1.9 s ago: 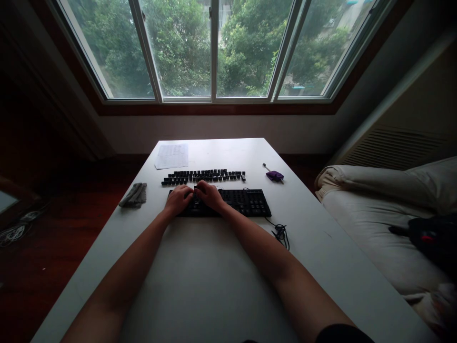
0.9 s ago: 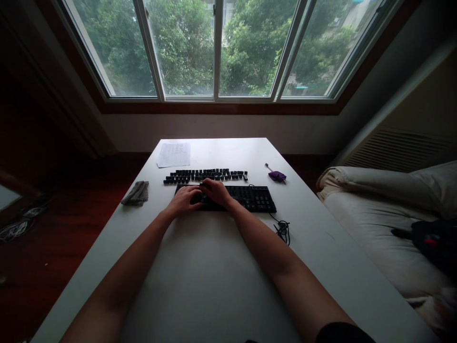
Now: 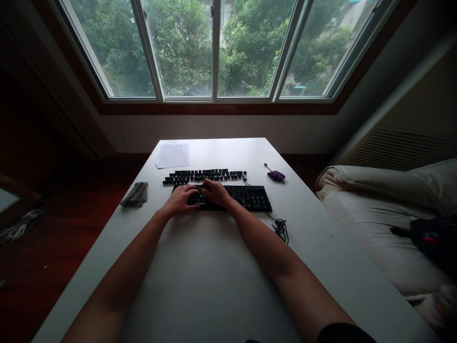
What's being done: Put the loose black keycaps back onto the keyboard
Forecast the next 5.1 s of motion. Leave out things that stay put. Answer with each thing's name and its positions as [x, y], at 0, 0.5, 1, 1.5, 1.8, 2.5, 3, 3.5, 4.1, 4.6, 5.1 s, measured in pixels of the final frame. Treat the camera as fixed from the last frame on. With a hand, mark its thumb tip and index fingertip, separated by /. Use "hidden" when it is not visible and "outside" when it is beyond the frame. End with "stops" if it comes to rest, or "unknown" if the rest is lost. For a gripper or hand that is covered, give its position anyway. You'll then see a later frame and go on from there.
left hand: [199, 207]/[200, 192] [195, 207]/[197, 192] [196, 199]/[199, 194] [197, 198]/[200, 194] [197, 198]/[200, 194] [198, 198]/[199, 194] stops

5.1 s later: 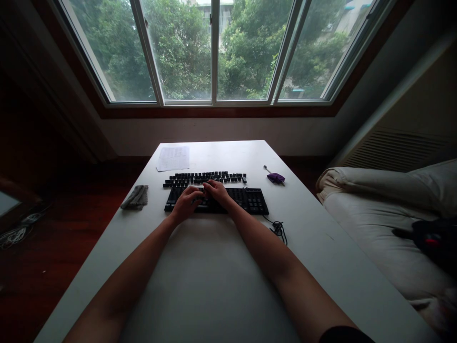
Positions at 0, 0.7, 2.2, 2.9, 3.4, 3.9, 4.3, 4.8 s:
black keycap: [202, 194] [202, 195] [191, 188] [188, 183] stops
left hand: [201, 200]/[205, 196] [201, 199]/[204, 196] [192, 192]/[194, 186] [189, 186]/[191, 183] stops

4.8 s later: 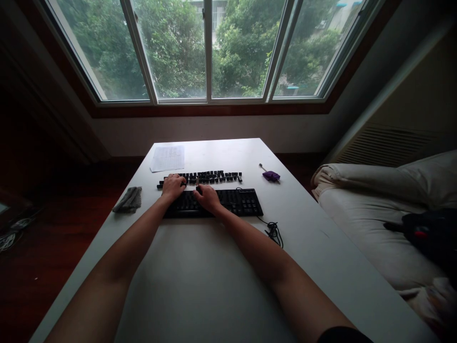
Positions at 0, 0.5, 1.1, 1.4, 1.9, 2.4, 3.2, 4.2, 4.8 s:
wire keycap puller: [198, 188] [198, 188] [198, 188] [197, 187] [195, 191] [198, 191] [199, 182] [203, 177] [204, 182]
left hand: [185, 185]/[186, 183] [185, 186]/[186, 184] [184, 185]/[186, 184] [187, 192]/[188, 191] [190, 196]/[190, 192] stops
right hand: [194, 191]/[197, 191] [194, 191]/[197, 191] [194, 191]/[197, 191] [197, 186]/[198, 194] [196, 192]/[196, 193] [196, 193]/[199, 191] [199, 188]/[197, 181] [201, 181]/[205, 178] [203, 180]/[207, 180]

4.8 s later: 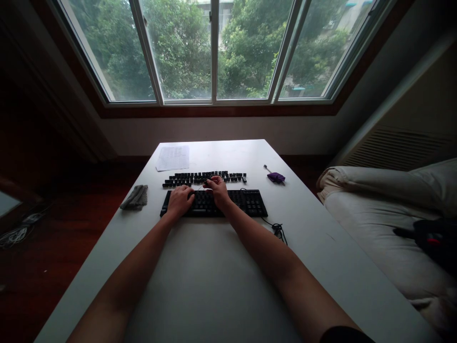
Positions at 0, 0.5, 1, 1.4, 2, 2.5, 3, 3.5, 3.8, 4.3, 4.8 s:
wire keycap puller: [208, 182] [212, 179] [207, 180] [206, 180] [205, 181] [204, 182] [203, 182] [203, 182] [203, 183] [202, 182] [198, 188]
right hand: [208, 180]/[212, 180] [209, 182]/[211, 180] [205, 182]/[206, 179] [205, 183]/[204, 180] [205, 183]/[204, 181] [203, 184]/[202, 182] [203, 185]/[202, 183] [202, 185]/[200, 183] [201, 185]/[200, 184] [202, 188]/[200, 188] [200, 193]/[196, 190]

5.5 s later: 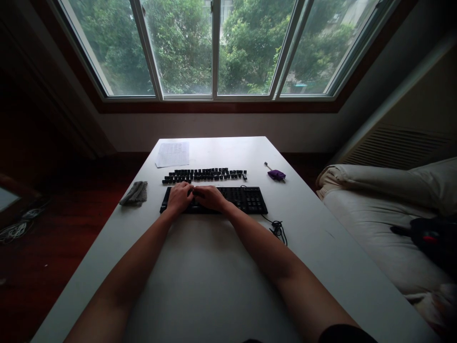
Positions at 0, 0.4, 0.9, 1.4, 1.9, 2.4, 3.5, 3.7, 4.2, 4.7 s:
wire keycap puller: [195, 190] [197, 188] [195, 188] [197, 188] [203, 183] [203, 182] [204, 182] [203, 183] [204, 180] [207, 179]
left hand: [193, 192]/[194, 189] [194, 192]/[195, 189] [194, 192]/[194, 190] [194, 192]/[195, 189] [194, 192]/[195, 189] [195, 197]/[203, 192] [194, 189]/[197, 185] stops
right hand: [198, 197]/[195, 197] [198, 194]/[197, 193] [195, 195]/[199, 196] [198, 191]/[201, 194] [201, 183]/[204, 190] [203, 181]/[206, 188] [200, 186]/[199, 184] [199, 187]/[199, 185] [200, 185]/[200, 184] [201, 183]/[201, 183]

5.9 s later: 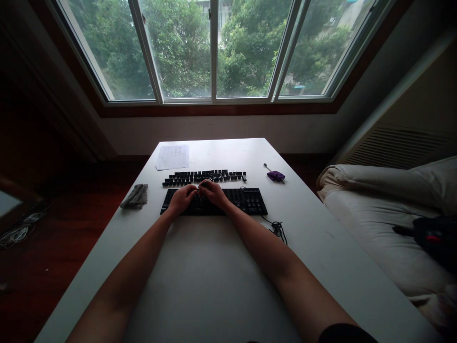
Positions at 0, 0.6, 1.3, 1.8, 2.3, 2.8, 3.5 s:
black keycap: [197, 191] [198, 190] [197, 190] [195, 187] [191, 187] stops
left hand: [196, 192]/[198, 190] [197, 191]/[199, 192] [196, 192]/[198, 189] [192, 188]/[197, 187] [190, 186]/[193, 185] stops

